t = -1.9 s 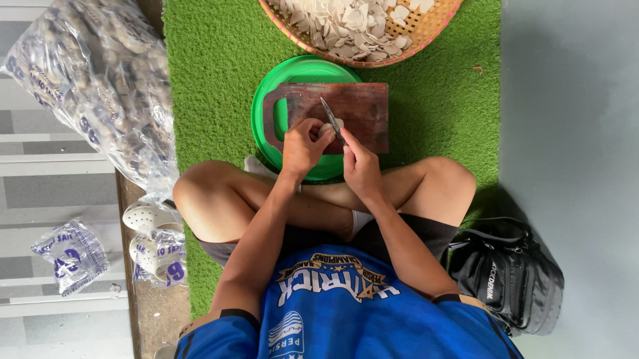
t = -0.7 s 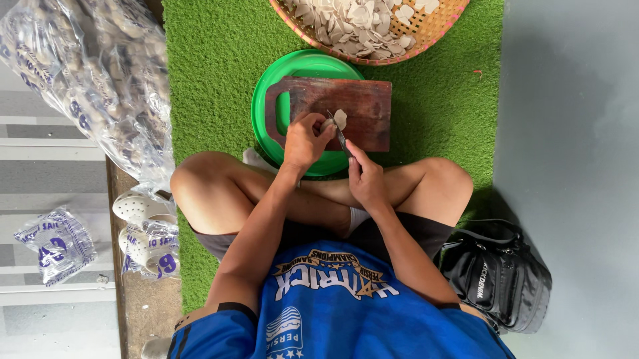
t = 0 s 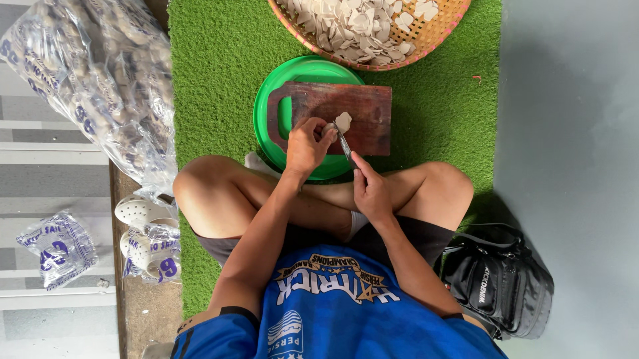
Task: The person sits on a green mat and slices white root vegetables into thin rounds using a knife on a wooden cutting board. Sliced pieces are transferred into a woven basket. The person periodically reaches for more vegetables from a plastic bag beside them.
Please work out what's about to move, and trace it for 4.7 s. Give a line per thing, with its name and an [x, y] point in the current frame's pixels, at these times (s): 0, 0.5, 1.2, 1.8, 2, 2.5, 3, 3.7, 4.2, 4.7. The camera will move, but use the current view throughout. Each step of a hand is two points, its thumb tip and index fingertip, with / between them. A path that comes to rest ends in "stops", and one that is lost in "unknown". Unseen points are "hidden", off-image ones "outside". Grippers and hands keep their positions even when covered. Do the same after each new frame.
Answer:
small kitchen knife: [344, 145] [338, 120] [332, 126] [340, 137] [338, 136] [331, 129] [335, 137] [330, 131] [340, 143] [339, 145]
right hand: [355, 171]/[354, 151] [350, 147]/[349, 128] [342, 151]/[339, 133] [351, 160]/[348, 142] [351, 164]/[347, 144] [343, 157]/[340, 137] [348, 165]/[344, 146] [344, 158]/[340, 139] [355, 171]/[351, 153] [354, 172]/[349, 153]

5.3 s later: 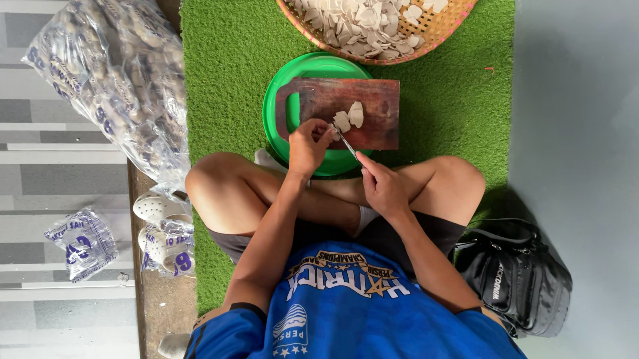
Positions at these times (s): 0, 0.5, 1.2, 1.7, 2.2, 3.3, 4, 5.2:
small kitchen knife: [347, 145] [339, 126] [333, 121] [333, 127] [346, 146] [361, 135] [351, 106] [348, 129]
pale vegetable chunk: [333, 132] [333, 133] [333, 132] [333, 133] [332, 134] [324, 121] [335, 121] [337, 125]
left hand: [332, 129]/[326, 126] [331, 130]/[326, 126] [332, 130]/[326, 127] [332, 130]/[327, 128] [330, 131]/[326, 129] [319, 129]/[324, 116] [334, 130]/[333, 114] [334, 130]/[336, 120]
right hand: [363, 169]/[358, 150] [354, 150]/[349, 133] [350, 146]/[344, 128] [349, 150]/[342, 134] [363, 167]/[357, 149] [380, 143]/[377, 135] [365, 126]/[364, 112] [362, 153]/[356, 132]

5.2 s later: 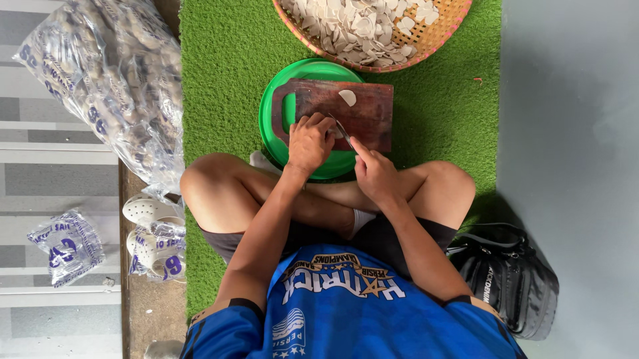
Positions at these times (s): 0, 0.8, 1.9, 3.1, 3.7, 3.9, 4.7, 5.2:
small kitchen knife: [344, 135] [348, 139] [344, 139] [343, 138] [347, 142] [340, 129] [330, 124] [331, 127]
right hand: [359, 159]/[352, 138] [360, 162]/[354, 142] [358, 157]/[351, 138] [356, 156]/[349, 137] [359, 158]/[352, 139] [349, 152]/[345, 133] [346, 147]/[340, 128] [344, 149]/[339, 130]

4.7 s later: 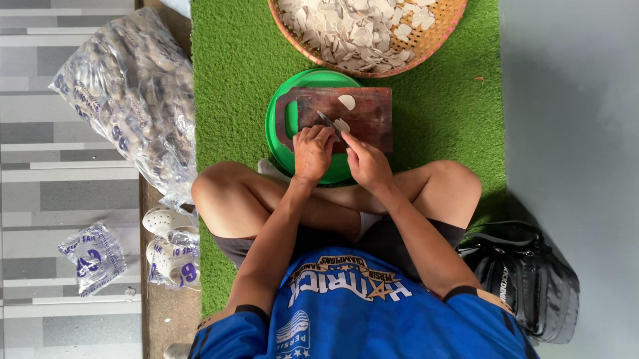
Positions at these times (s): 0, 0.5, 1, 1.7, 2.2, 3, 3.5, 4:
small kitchen knife: [333, 128] [335, 131] [344, 138] [352, 148] [340, 134] [351, 151] [362, 159] [394, 64]
left hand: [332, 138]/[333, 131] [333, 137]/[334, 133] [335, 137]/[335, 135] [333, 139]/[334, 137] [335, 139]/[335, 137] [333, 139]/[333, 137] [331, 144]/[334, 137] [334, 101]/[330, 67]
right hand: [350, 150]/[343, 131] [348, 152]/[343, 134] [359, 156]/[351, 138] [365, 163]/[357, 146] [355, 156]/[349, 137] [366, 166]/[358, 149] [386, 171]/[377, 161] [402, 80]/[400, 66]

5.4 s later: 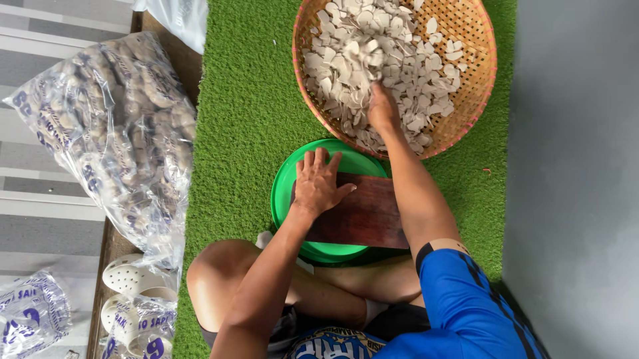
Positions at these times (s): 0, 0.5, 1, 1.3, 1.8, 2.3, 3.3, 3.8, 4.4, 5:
small kitchen knife: [373, 78] [430, 106] [456, 120] [452, 121] [448, 124] [451, 125] [463, 143] [454, 152] [448, 139] [462, 139]
dark wooden cutting board: [354, 209] [365, 190] stops
large clear plastic bag of vegetables: [115, 140] [115, 140] [143, 150] [152, 160] [156, 155] [162, 160] [162, 160] [184, 162] [171, 150] [160, 139]
small pointed blade: hidden hidden hidden hidden hidden [200, 175] [131, 262] hidden hidden hidden
left hand: [355, 188]/[337, 154] [353, 205]/[346, 162] [179, 208]/[176, 199] [196, 213]/[174, 219] [192, 198]/[192, 198] [203, 193]/[203, 191] [148, 259]/[142, 267] [192, 223]/[195, 225] [202, 208]/[184, 204] [165, 197]/[140, 203]
right hand: [377, 98]/[375, 82] [435, 129]/[439, 129] [456, 150]/[456, 149] [452, 155]/[451, 150] [447, 158]/[448, 157] [450, 159]/[451, 163] [464, 165]/[465, 177] [453, 172]/[455, 184] [448, 176]/[449, 177] [453, 173]/[457, 176]

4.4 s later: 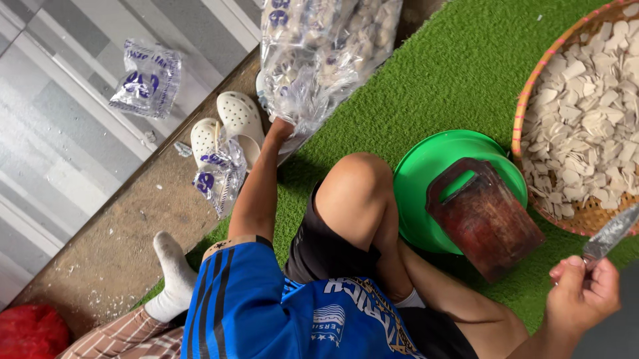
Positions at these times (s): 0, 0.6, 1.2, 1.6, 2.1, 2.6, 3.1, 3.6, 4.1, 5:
small kitchen knife: [608, 237] [626, 248] [548, 243] [529, 251] [540, 249] [566, 276] [526, 252] [504, 220] [485, 215] [493, 212]
small full plastic packet with purple print: hidden hidden hidden hidden [278, 118] [346, 121] [479, 190] [482, 188] [491, 201] [491, 185]
large clear plastic bag of vegetables: [324, 52] [321, 34] [306, 15] [320, 7] [331, 3] outside stops
left hand: [304, 120]/[291, 104] [285, 87]/[261, 75] [274, 88]/[264, 86] [289, 86]/[283, 81] [274, 117]/[265, 110] [309, 140]/[305, 104] [479, 168]/[485, 159] [484, 174]/[485, 167] [477, 183]/[485, 163] [458, 190]/[484, 175]
right hand: [575, 266]/[575, 267] [587, 268]/[587, 273] [527, 262]/[538, 254] [513, 269]/[524, 260] [518, 269]/[530, 260] [534, 294]/[544, 285] [522, 287]/[530, 257] [510, 248]/[502, 237] [488, 254]/[487, 222] [474, 236]/[490, 222]

